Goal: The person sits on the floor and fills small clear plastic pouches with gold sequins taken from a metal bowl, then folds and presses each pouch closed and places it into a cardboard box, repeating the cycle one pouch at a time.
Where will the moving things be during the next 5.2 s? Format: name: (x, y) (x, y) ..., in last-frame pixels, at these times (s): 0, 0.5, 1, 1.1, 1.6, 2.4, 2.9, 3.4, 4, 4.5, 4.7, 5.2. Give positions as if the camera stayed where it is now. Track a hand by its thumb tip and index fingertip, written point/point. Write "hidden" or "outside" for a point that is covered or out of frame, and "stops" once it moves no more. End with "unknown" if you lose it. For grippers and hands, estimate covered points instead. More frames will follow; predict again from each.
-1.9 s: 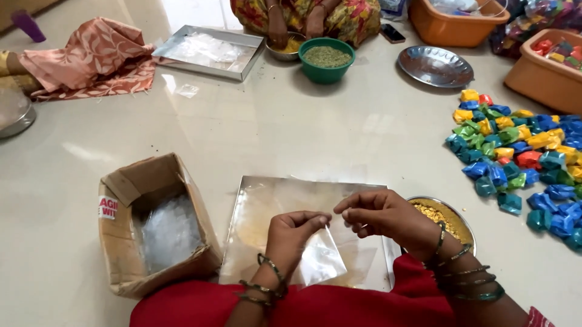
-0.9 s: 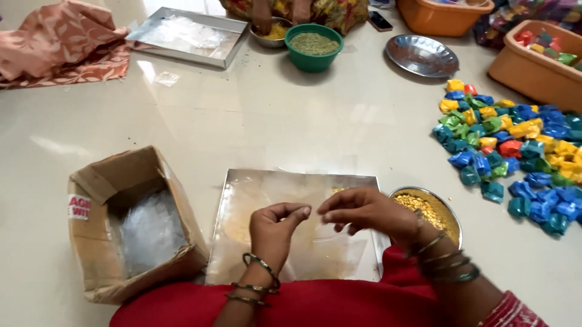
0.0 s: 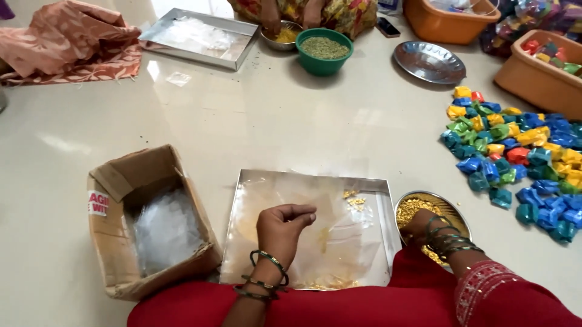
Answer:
small clear plastic pouch: (326, 234) (325, 231) (329, 236) (333, 240) (341, 247) (346, 250) (347, 251) (349, 243) (356, 209) (360, 203) (354, 202) hidden
small clear plastic pouch: hidden hidden hidden hidden hidden hidden hidden hidden hidden (310, 249) (317, 238) (317, 200)
left hand: (312, 216)/(313, 207) (312, 212)/(311, 209) (313, 213)/(311, 212) (318, 218)/(312, 221) (333, 229)/(318, 232) (332, 237)/(325, 238) (339, 241)/(330, 233) (338, 232)/(336, 226) (327, 224)/(328, 220) (311, 206)/(317, 208) (310, 212)/(312, 204) (314, 217)/(296, 175)
right hand: (416, 238)/(408, 234) (436, 229)/(437, 229) (388, 205)/(383, 204) (371, 205)/(361, 202) (348, 220)/(337, 214) (344, 227)/(339, 222) (340, 225)/(338, 217) (414, 219)/(414, 209) (366, 194)/(360, 196) (370, 198)/(368, 197) (362, 193)/(361, 190) (346, 192)/(334, 186)

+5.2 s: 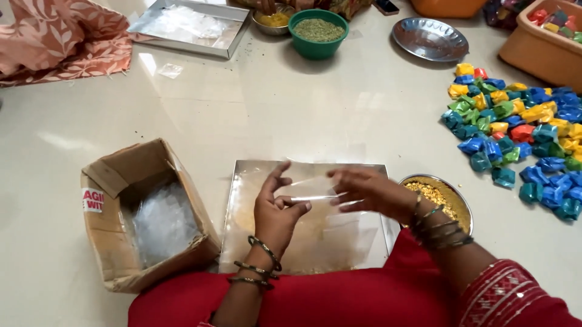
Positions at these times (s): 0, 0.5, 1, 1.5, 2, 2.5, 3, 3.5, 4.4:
small clear plastic pouch: (311, 189) (312, 196) (314, 187) (326, 212) (325, 225) (327, 227) (330, 233) (337, 233) (340, 229)
left hand: (308, 206)/(289, 164) (306, 201)/(307, 196) (302, 190)/(306, 191) (310, 199)/(304, 204) (314, 210)/(299, 213) (315, 214)/(301, 215) (318, 219)/(298, 221) (325, 227)/(306, 223) (332, 234)/(319, 226)
right hand: (340, 179)/(329, 173) (330, 207)/(317, 178) (335, 193)/(322, 167) (403, 180)/(402, 178) (415, 223)/(402, 215) (418, 212)/(414, 208) (414, 197)/(410, 191) (343, 208)/(338, 206) (335, 203)/(333, 203)

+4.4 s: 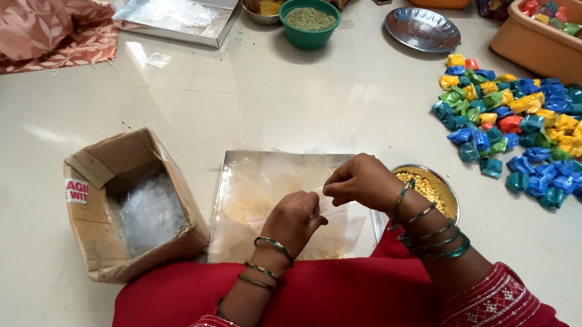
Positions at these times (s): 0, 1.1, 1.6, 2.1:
small clear plastic pouch: (332, 216) (325, 211) (385, 183) (352, 180)
left hand: (324, 221)/(312, 213) (316, 202)/(315, 202) (306, 191)/(305, 189) (302, 191)/(301, 188)
right hand: (327, 190)/(325, 191) (335, 206)/(320, 177) (393, 174)/(389, 170) (354, 172)/(358, 169)

